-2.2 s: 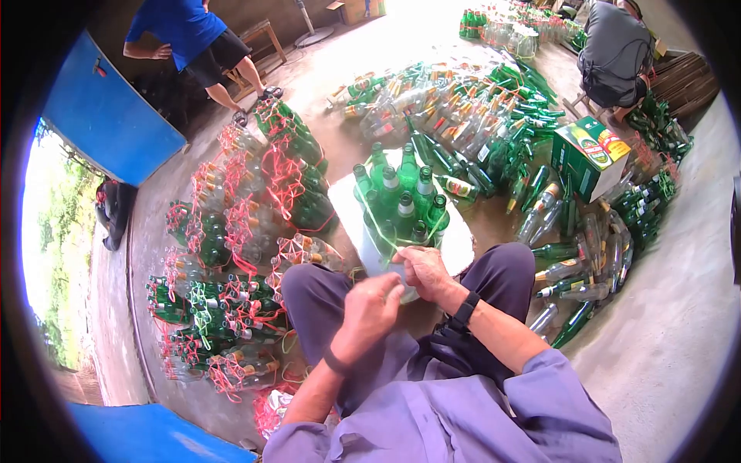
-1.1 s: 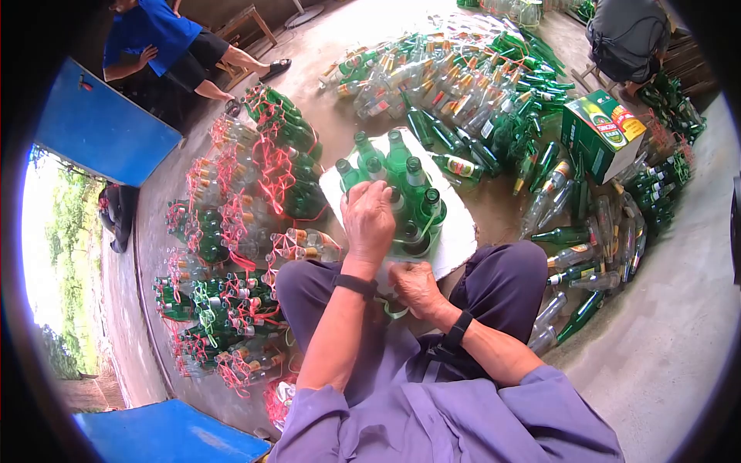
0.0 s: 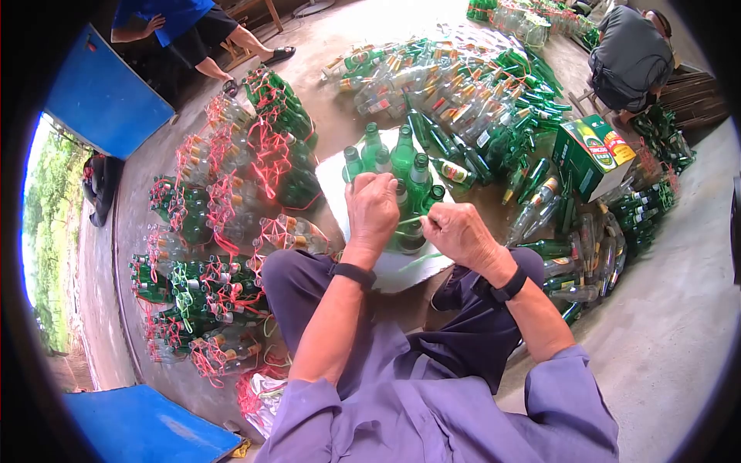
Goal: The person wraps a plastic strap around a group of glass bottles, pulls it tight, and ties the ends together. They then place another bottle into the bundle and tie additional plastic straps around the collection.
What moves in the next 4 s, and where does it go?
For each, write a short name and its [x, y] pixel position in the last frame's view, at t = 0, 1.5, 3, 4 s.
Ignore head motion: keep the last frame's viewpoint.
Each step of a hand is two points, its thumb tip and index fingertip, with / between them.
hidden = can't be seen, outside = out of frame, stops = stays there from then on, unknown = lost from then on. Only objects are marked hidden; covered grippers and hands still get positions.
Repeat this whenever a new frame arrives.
light green plastic strap: [411, 220] [432, 216] [431, 213] [411, 209]
left hand: [394, 184]/[392, 179] [409, 191]/[421, 176] [425, 211]/[428, 187] [385, 171]/[391, 171]
right hand: [427, 221]/[438, 225] [421, 219]/[431, 234] [425, 223]/[424, 233] [431, 216]/[432, 228]

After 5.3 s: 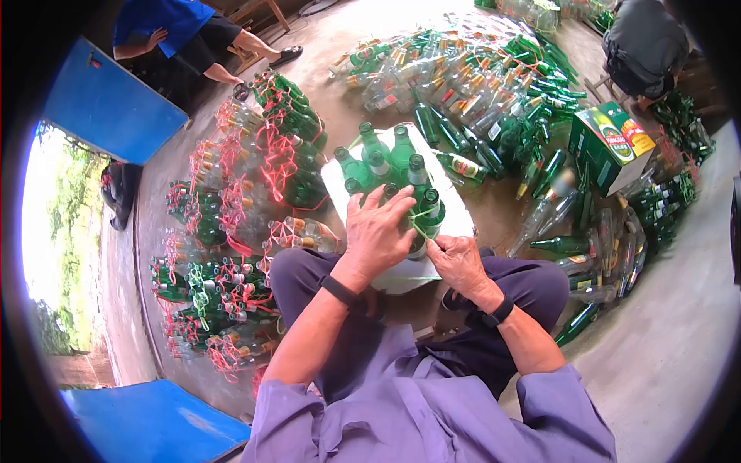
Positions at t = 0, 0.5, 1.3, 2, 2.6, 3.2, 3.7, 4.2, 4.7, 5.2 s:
light green plastic strap: [421, 231] [425, 220] [424, 200] [422, 197] [421, 203] [425, 204] [419, 194] [409, 192] [410, 199] [416, 207]
left hand: [411, 232]/[412, 202] [409, 233]/[409, 201] [411, 200]/[410, 185] [424, 185]/[416, 191] [419, 189]/[415, 184] [413, 191]/[411, 183] [400, 198]/[395, 193] [386, 194]/[379, 190] [377, 185]/[382, 181] [413, 218]/[402, 180]
right hand: [426, 244]/[439, 252] [450, 222]/[460, 227] [431, 183]/[443, 194] [422, 188]/[434, 194] [421, 188]/[433, 199] [439, 192]/[445, 199] [436, 191]/[439, 197] [433, 188]/[431, 195] [438, 188]/[439, 196] [445, 190]/[457, 200]

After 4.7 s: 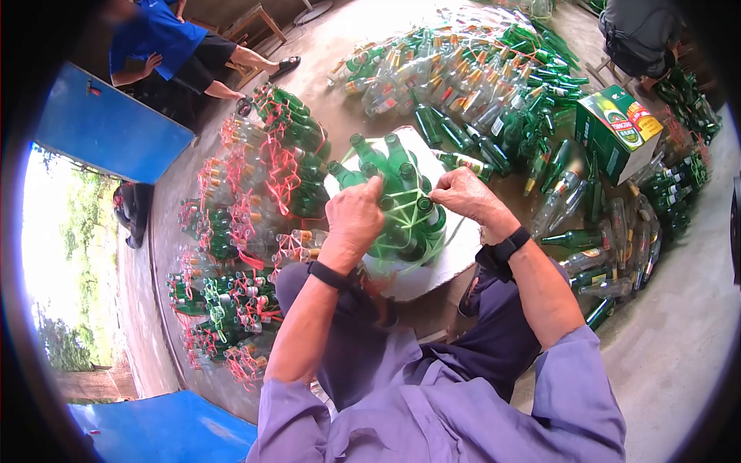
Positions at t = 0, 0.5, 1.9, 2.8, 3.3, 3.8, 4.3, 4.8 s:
light green plastic strap: [405, 208] [412, 216] [418, 220] [410, 226] [426, 264] [430, 282] [360, 286] [323, 286]
red plastic strap: hidden hidden hidden [418, 283] [416, 290] [385, 299] [344, 310] [300, 315]
left hand: [370, 198]/[375, 193] [407, 228]/[394, 191] [400, 256]/[382, 213] [429, 290]/[407, 282] [411, 285]/[413, 287] [408, 296]/[410, 303] [292, 300]/[300, 294] [235, 301]/[240, 300]
right hand: [433, 195]/[436, 202] [440, 197]/[454, 206] stops

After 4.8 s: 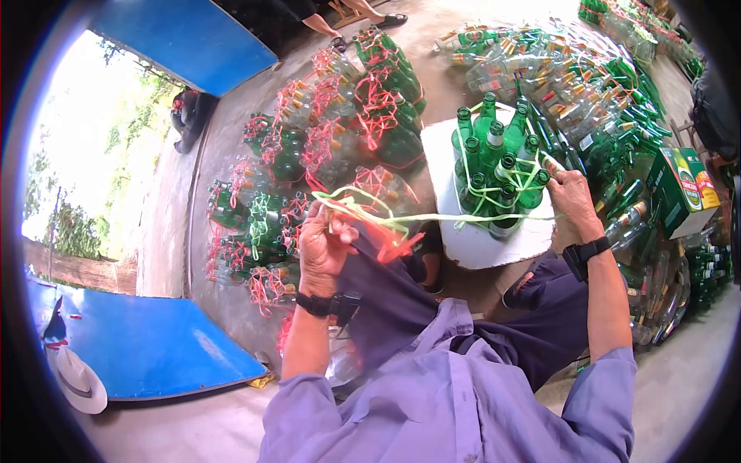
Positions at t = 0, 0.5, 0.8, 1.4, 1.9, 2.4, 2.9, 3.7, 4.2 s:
light green plastic strap: [423, 218] [388, 255] [399, 276] [392, 271] [365, 263] [344, 255] [388, 276] [384, 268] [374, 252]
red plastic strap: [388, 241] [323, 262] [334, 292] [322, 295] [257, 281] [221, 266] [316, 237] [362, 239] [367, 242]
left hand: [320, 205]/[327, 205] [256, 233]/[265, 231] [301, 250]/[304, 249] [286, 253]/[291, 253] [231, 266]/[232, 266] [209, 258]/[214, 259] [288, 210]/[306, 216] [342, 217]/[359, 221] [350, 216]/[373, 227]
right hand: [548, 179]/[557, 188] [551, 181]/[555, 184] [552, 182]/[552, 181] [551, 180]/[555, 182] [551, 175]/[559, 182] [551, 175]/[558, 180] [552, 180]/[557, 186] [553, 190]/[557, 182] [378, 278]/[384, 268]

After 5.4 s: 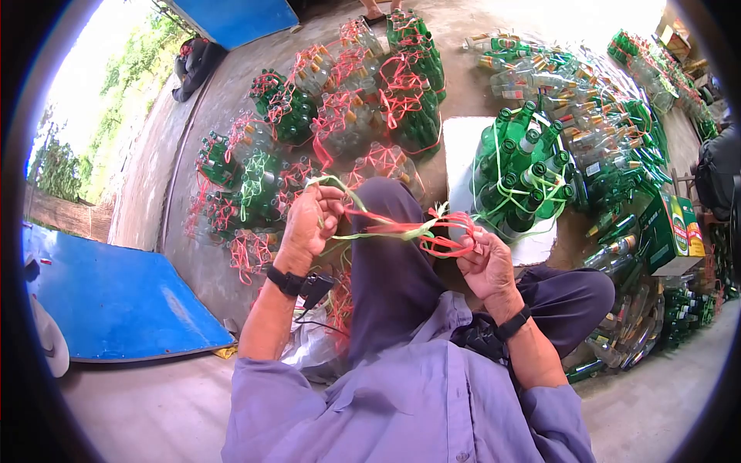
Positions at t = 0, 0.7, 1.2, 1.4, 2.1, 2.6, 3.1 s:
light green plastic strap: [388, 233] [355, 235] [339, 219] [367, 218] [327, 245] [312, 234] [292, 219]
red plastic strap: [434, 235] [365, 279] [358, 268] [370, 272] [383, 261] [377, 252] [362, 241]
left hand: [312, 183]/[335, 194] [300, 162]/[321, 178] [288, 132]/[329, 159] [306, 142]/[348, 176] [240, 163]/[267, 179] [201, 162]/[233, 170] [154, 144]/[193, 147]
right hand: [476, 233]/[470, 227] [395, 305]/[393, 293] [378, 261]/[381, 227] [376, 245]/[374, 231] [455, 214]/[441, 223] [451, 197]/[429, 196] [417, 260]/[425, 241]

